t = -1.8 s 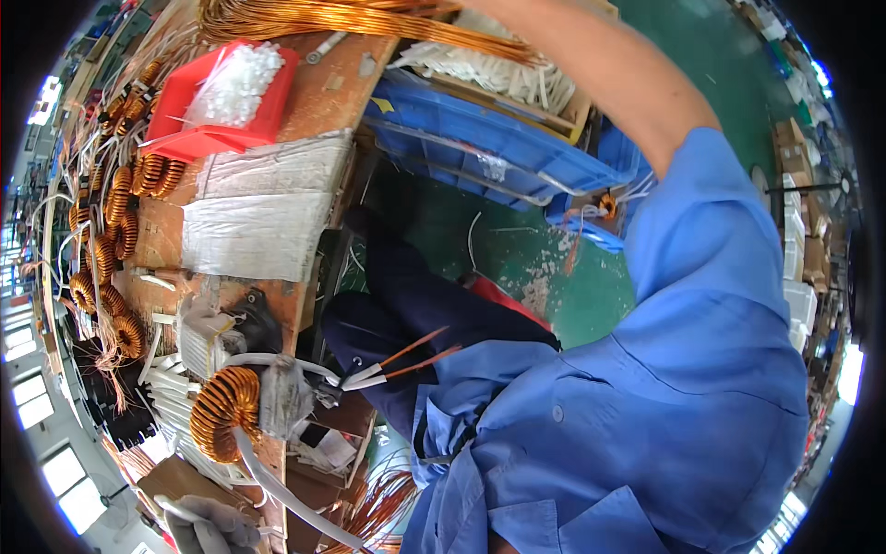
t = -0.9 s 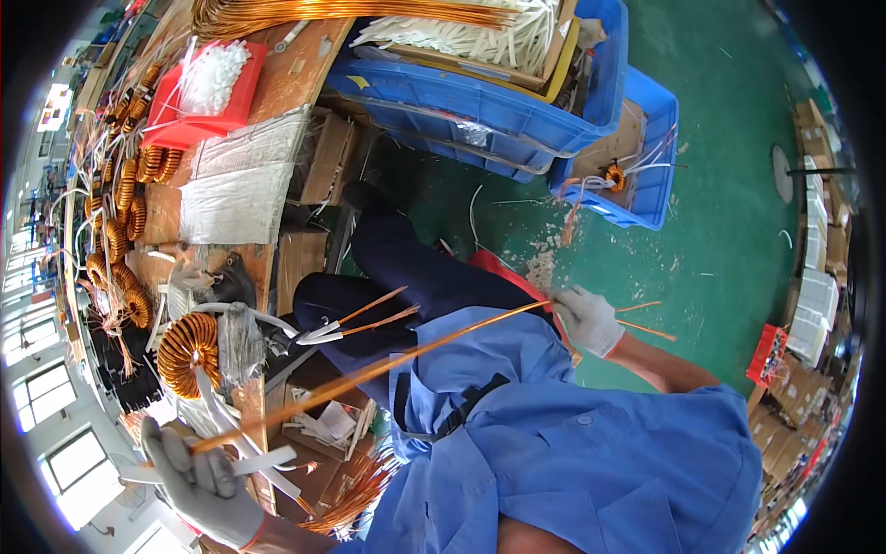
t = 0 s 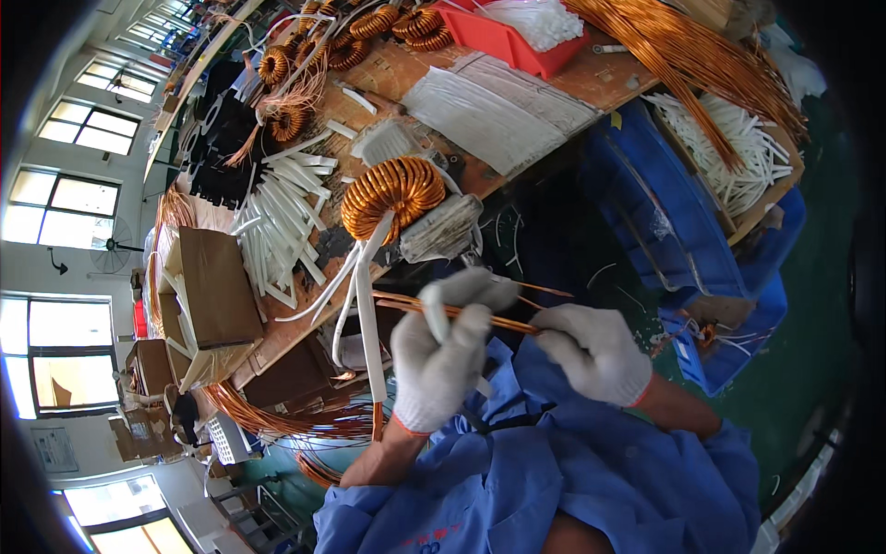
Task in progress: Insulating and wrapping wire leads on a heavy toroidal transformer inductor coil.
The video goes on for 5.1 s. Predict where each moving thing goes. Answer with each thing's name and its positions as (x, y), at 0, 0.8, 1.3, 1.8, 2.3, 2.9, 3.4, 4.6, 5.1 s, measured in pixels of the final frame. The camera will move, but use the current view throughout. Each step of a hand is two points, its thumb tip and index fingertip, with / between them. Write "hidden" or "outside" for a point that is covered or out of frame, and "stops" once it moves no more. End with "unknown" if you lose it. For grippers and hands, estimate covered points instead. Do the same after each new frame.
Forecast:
long copper wire strands: (505, 323) (533, 321) (516, 344) (524, 332) (486, 265) (376, 168) (428, 221) (427, 217) (267, 183)
white insulating sleeve: (436, 314) (470, 306) (474, 348) (397, 334) (573, 319) (478, 214) (374, 195) (336, 236) (314, 211)
left hand: (477, 308)/(471, 273) (475, 314)/(477, 301) (491, 357)/(492, 333) (461, 335)/(456, 316) (548, 460)/(579, 450) (279, 186)/(278, 163) (342, 205)/(343, 194) (333, 236)/(328, 228) (353, 239)/(356, 220)
right hand: (548, 342)/(538, 331) (558, 332)/(555, 330) (537, 349)/(536, 339) (577, 341)/(568, 327) (642, 370)/(638, 358) (534, 258)/(533, 241) (458, 231)/(451, 216) (449, 224)/(424, 205) (470, 251)/(426, 229)

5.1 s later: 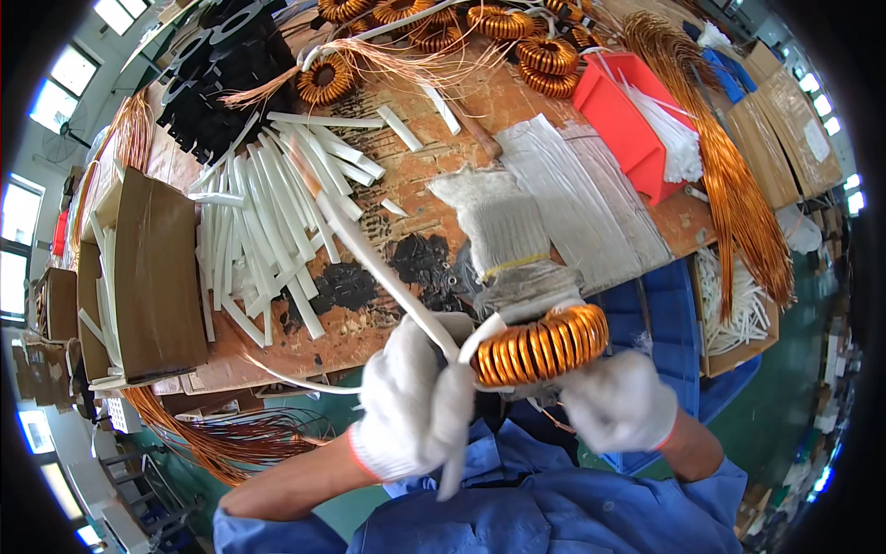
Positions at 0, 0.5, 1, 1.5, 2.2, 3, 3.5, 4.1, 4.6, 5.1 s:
long copper wire strands: (307, 180) (596, 367) (586, 374) (565, 377) (562, 377) (242, 341) (249, 317) (250, 314) (553, 404) (366, 125)
white insulating sleeve: (388, 277) (397, 246) (416, 252) (376, 266) (364, 285) (326, 361) (315, 340) (315, 340) (370, 333) (421, 229)
white cable tie: hidden hidden (699, 182) (604, 486) (567, 480) (452, 396) (453, 379) (482, 353) (524, 321) (524, 321)
left hand: (462, 363)/(455, 322) (454, 354)/(452, 317) (453, 336)/(465, 313) (434, 320)/(461, 316) (432, 330)/(461, 315) (431, 415)/(422, 422) (456, 389)/(436, 373) (461, 400)/(446, 369) (412, 369)/(411, 357) (465, 258)/(472, 261)
right hand: (569, 398)/(545, 370) (696, 216)/(694, 211) (710, 189)/(713, 187) outside/(685, 543) (631, 543)/(645, 542) (484, 385)/(486, 373) (473, 378)/(451, 356) (469, 390)/(440, 378) (599, 356)/(590, 349) (482, 443)/(470, 419)

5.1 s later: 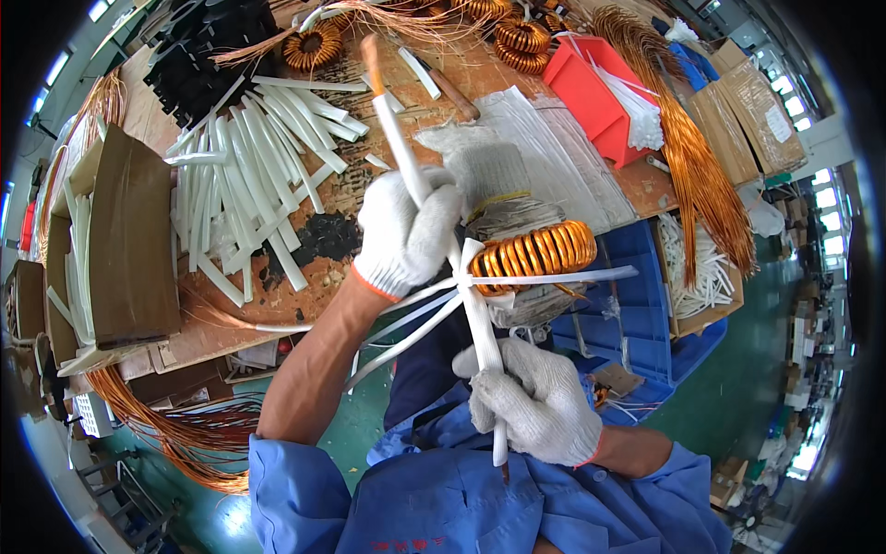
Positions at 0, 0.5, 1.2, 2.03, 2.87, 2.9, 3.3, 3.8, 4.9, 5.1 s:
long copper wire strands: (372, 66) (294, 131) (294, 131) (294, 131) (563, 285) (561, 285) (566, 289) (566, 293) (571, 275) (566, 274)
white insulating sleeve: (410, 169) (382, 217) (361, 244) (377, 231) (363, 236) (364, 225) (399, 191) (401, 187) (437, 209) (432, 208)
left hand: (452, 194)/(455, 202) (459, 280)/(412, 243) (435, 259)/(413, 241) (404, 305)/(407, 310) (409, 238)/(427, 260) (409, 226)/(427, 250) (429, 194)/(443, 226) (481, 295)/(422, 226) (492, 285)/(442, 259) (497, 288)/(435, 255)
right hand: (480, 376)/(463, 357) (487, 368)/(475, 326) (245, 173)/(274, 172) (453, 453)/(440, 454) (479, 363)/(454, 364) (478, 350)/(455, 353) (490, 335)/(466, 317) (501, 337)/(481, 322) (388, 146)/(403, 158) (381, 156)/(392, 155)

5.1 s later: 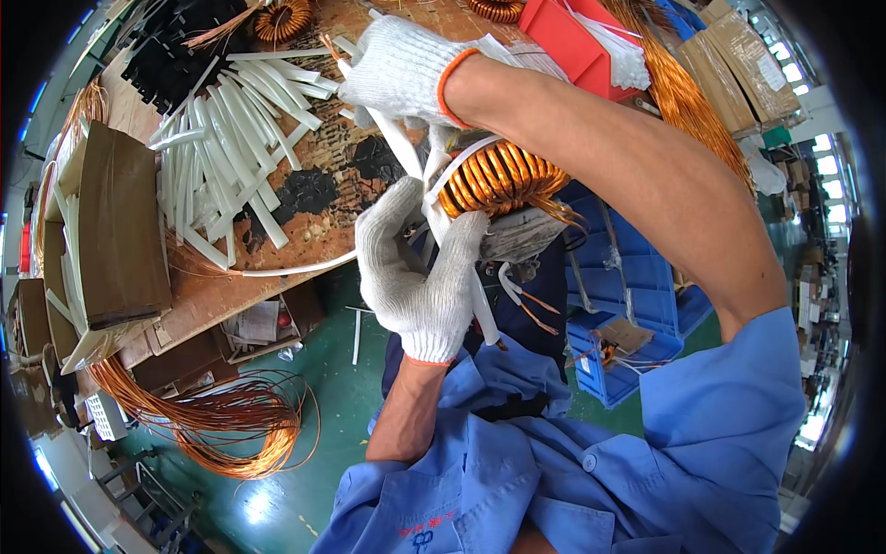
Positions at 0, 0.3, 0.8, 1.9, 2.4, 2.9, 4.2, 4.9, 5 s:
long copper wire strands: (554, 209) (559, 211) (557, 210) (544, 212) (554, 213) (345, 53) (346, 45) (554, 211) (561, 214)
white insulating sleeve: (401, 147) (402, 148) (391, 135) (346, 147) (378, 133) (383, 125) (390, 122) (390, 130) (396, 134)
white cable tie: (460, 161) (460, 161) (460, 161) (460, 161) (460, 161) (477, 154) (441, 172) (353, 261) (340, 275)
left hand: (476, 221)/(406, 191) (484, 231)/(419, 180) (492, 210)/(423, 141) (381, 162)/(411, 166) (462, 210)/(421, 154) (378, 179)/(437, 151) (480, 205)/(448, 141) (460, 198)/(437, 148) (428, 184)/(434, 144)
right hand: (350, 106)/(362, 105) (365, 107)/(370, 104) (339, 97)/(360, 98) (260, 79)/(293, 80) (350, 3)/outside (451, 205)/(488, 130) (430, 284)/(427, 265) (434, 263)/(429, 231) (571, 208)/(573, 176)

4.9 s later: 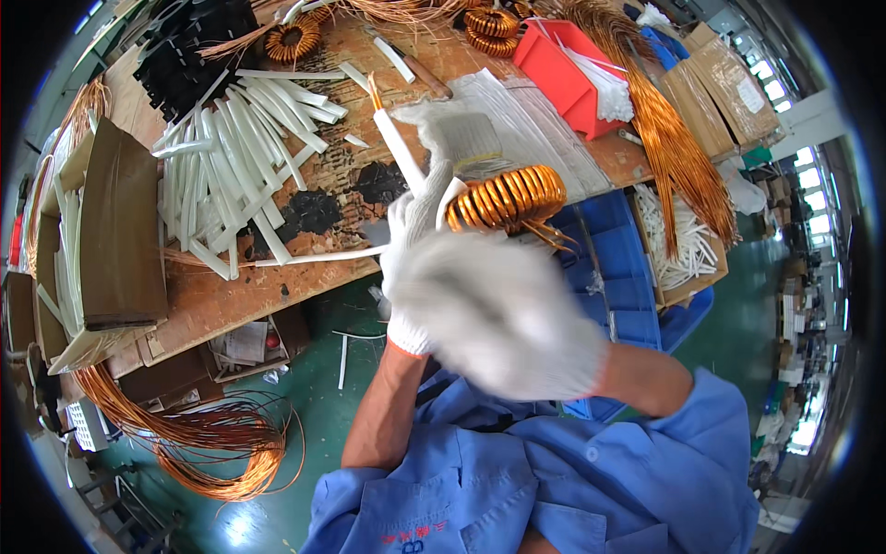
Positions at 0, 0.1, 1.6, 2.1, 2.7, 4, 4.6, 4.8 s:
long copper wire strands: (548, 235) (555, 238) (550, 269) (498, 342) (554, 135) (415, 123) (488, 121) (476, 102)
white insulating sleeve: (403, 155) (410, 159) (356, 206) (363, 172) hidden (414, 186) stops
white cable tie: (364, 275) (349, 290) (349, 290) hidden hidden hidden hidden hidden
wooden-handled hook tool: (426, 76) (426, 76) (426, 76) (426, 76) (426, 76) (543, 329) (554, 276) (568, 328)
left hand: (465, 221)/(443, 175) (437, 207)/(441, 171) (483, 327)/(441, 284) (517, 253)/(480, 168) (467, 164)/(484, 184) (437, 0)/(417, 23) outside/(456, 4) outside/(424, 26)
right hand: (445, 278)/(440, 250) (565, 232)/(566, 204) (584, 316)/(580, 306) (503, 443)/(536, 436) (459, 86)/(480, 80) (549, 377)/(535, 347) (558, 315)/(546, 308) (578, 380)/(561, 379)

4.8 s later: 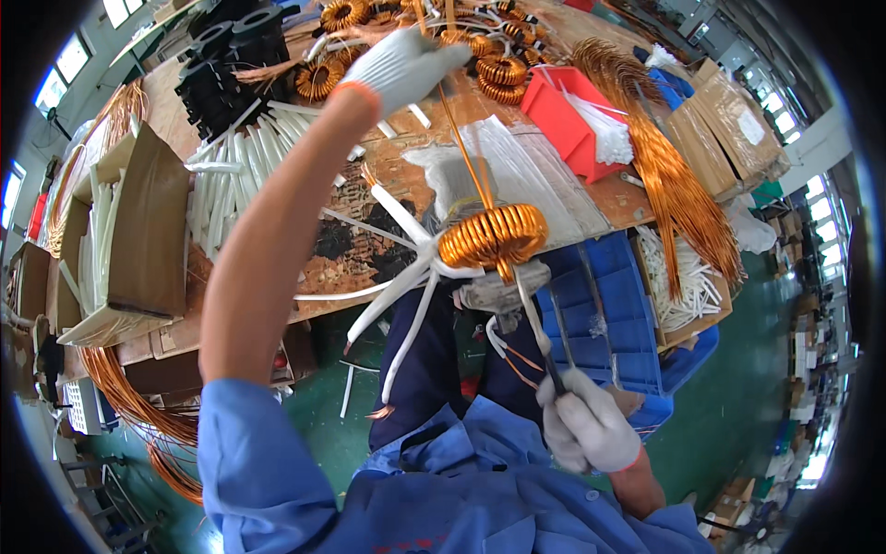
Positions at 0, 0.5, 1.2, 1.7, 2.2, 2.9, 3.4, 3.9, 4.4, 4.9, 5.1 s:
long copper wire strands: (464, 145) (614, 415) outside (583, 121) (514, 362) (485, 47) (501, 288) (488, 310) (481, 300) (549, 408) (622, 212)
wooden-handled hook tool: (547, 353) (596, 545) (564, 453) (510, 279) (567, 466) (507, 289) (528, 380) (541, 298) (525, 292) (587, 429) (606, 384)
left hand: (452, 46)/(426, 73) (562, 377)/(558, 343) (506, 52)/(512, 118) (482, 75)/(484, 110) (532, 318)/(529, 251) (466, 68)/(466, 106) (497, 128)/(484, 174) (491, 259)/(482, 183) (492, 257)/(480, 192) (512, 370)/(544, 322) (621, 239)/(583, 233)
right hand: (560, 407)/(545, 407) outside (580, 474)/(560, 474) (499, 314)/(481, 320) (584, 499)/(563, 515) (495, 312)/(459, 319) (542, 416)/(525, 438) (509, 343)/(499, 344) (486, 324)/(475, 334) (575, 470)/(561, 479) (583, 417)/(565, 418)

